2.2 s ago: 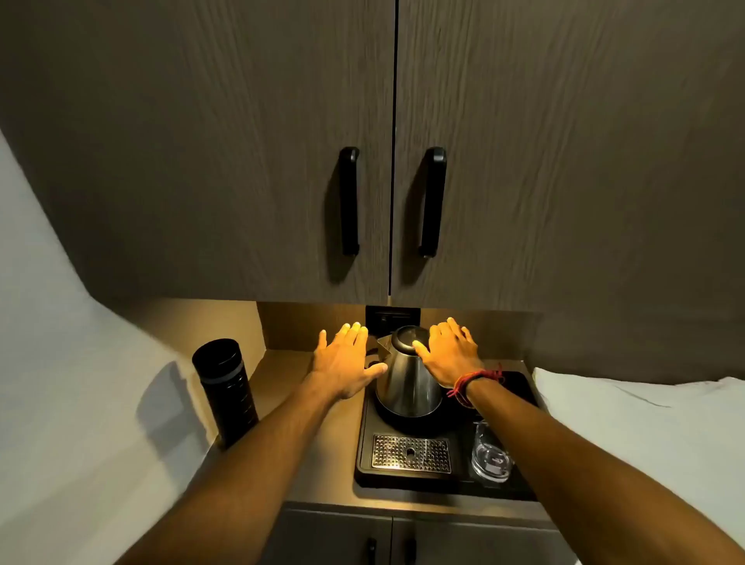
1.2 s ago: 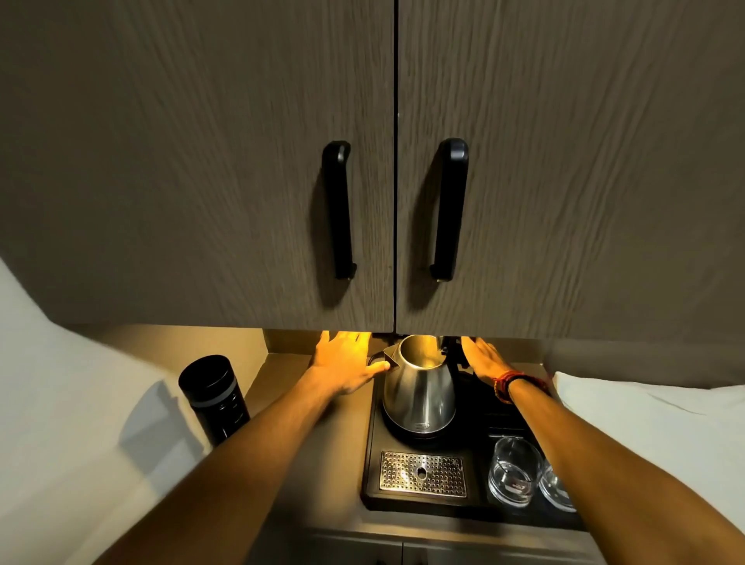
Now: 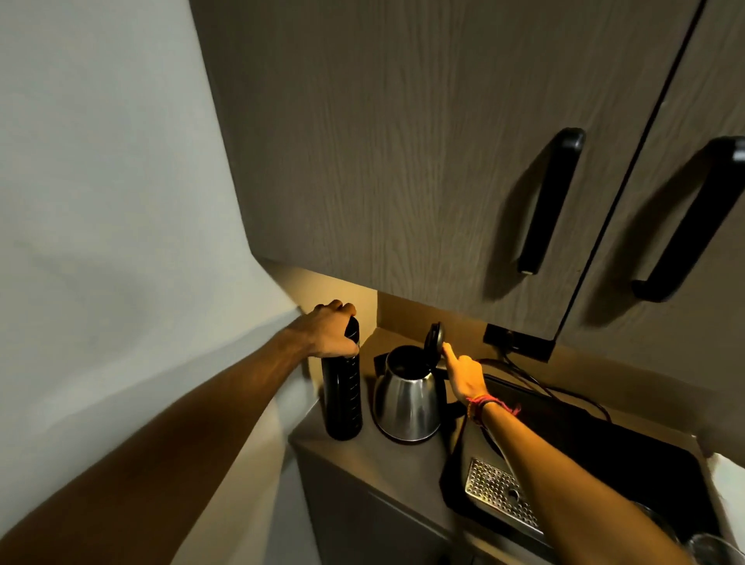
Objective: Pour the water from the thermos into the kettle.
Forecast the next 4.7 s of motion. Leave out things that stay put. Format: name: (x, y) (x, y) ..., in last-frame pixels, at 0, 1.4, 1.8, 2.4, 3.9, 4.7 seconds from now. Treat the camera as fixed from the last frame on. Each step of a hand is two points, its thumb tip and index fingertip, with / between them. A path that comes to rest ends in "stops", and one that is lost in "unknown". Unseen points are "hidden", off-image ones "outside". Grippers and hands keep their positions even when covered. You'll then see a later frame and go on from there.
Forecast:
black thermos: (341, 382) (342, 383) (346, 388) (345, 383) (334, 369) (342, 369)
round black thermos cap: (342, 327) (413, 464) (406, 466) stops
left hand: (354, 351)/(352, 317) (419, 491)/(410, 441) (375, 360)/(344, 332) (366, 382)/(342, 352) (368, 390)/(360, 349) (378, 390)/(366, 350)
right hand: (447, 354)/(446, 353) (444, 348)/(466, 329) (445, 348)/(464, 329) (443, 347)/(467, 330) stops

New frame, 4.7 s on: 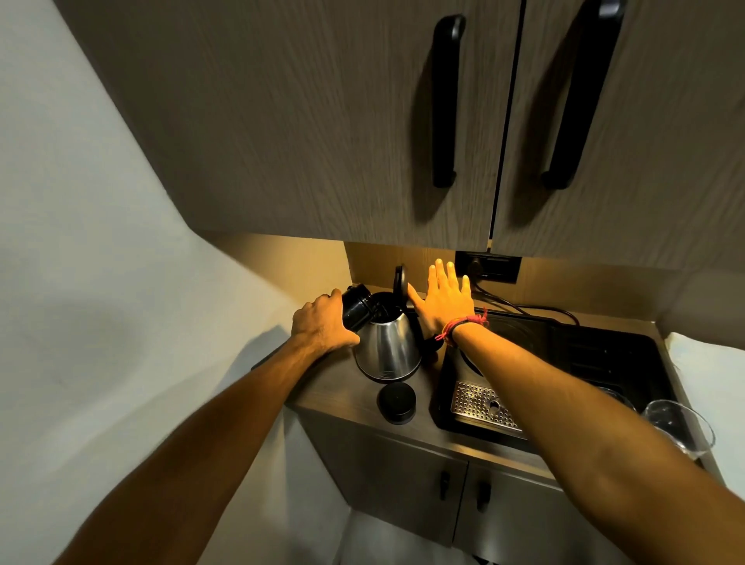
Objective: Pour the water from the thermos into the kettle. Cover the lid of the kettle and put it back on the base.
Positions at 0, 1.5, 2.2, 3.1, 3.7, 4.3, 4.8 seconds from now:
steel electric kettle: (389, 338) (390, 340) (387, 341) (387, 341) (387, 341) (387, 338) (400, 325)
black thermos: (319, 327) (311, 338) (311, 338) (316, 346) (311, 347) (309, 330) (309, 330)
round black thermos cap: (396, 402) (396, 402) (393, 401) (310, 294) (293, 296) stops
left hand: (355, 339)/(337, 304) (388, 347)/(368, 290) (380, 378)/(360, 334) (312, 347)/(288, 312) (285, 312)/(257, 277) (398, 336)/(364, 287) (419, 322)/(383, 279)
right hand: (409, 285)/(435, 266) (387, 308)/(388, 286) (386, 397)/(388, 376) (299, 317)/(296, 277) (286, 326)/(276, 277) (412, 325)/(410, 299) (435, 303)/(434, 289)

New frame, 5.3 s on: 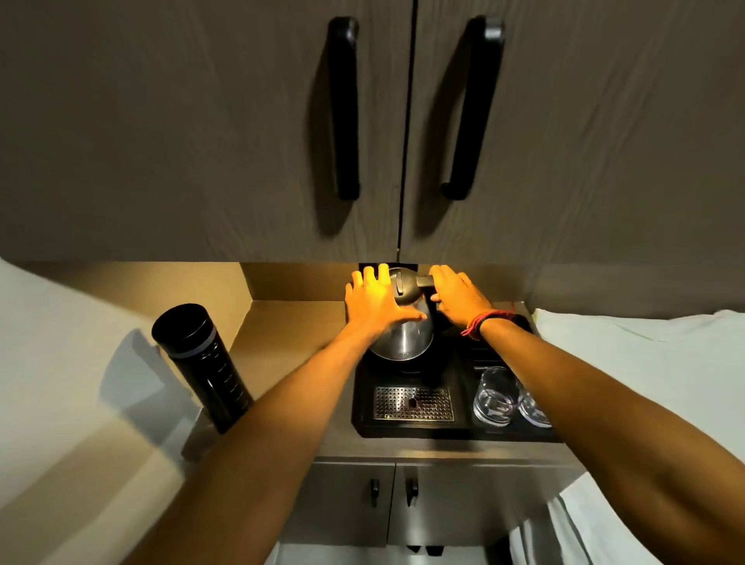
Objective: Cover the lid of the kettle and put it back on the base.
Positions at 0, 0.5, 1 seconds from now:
right hand: (440, 297)/(435, 283) (450, 298)/(446, 286) (462, 307)/(471, 275)

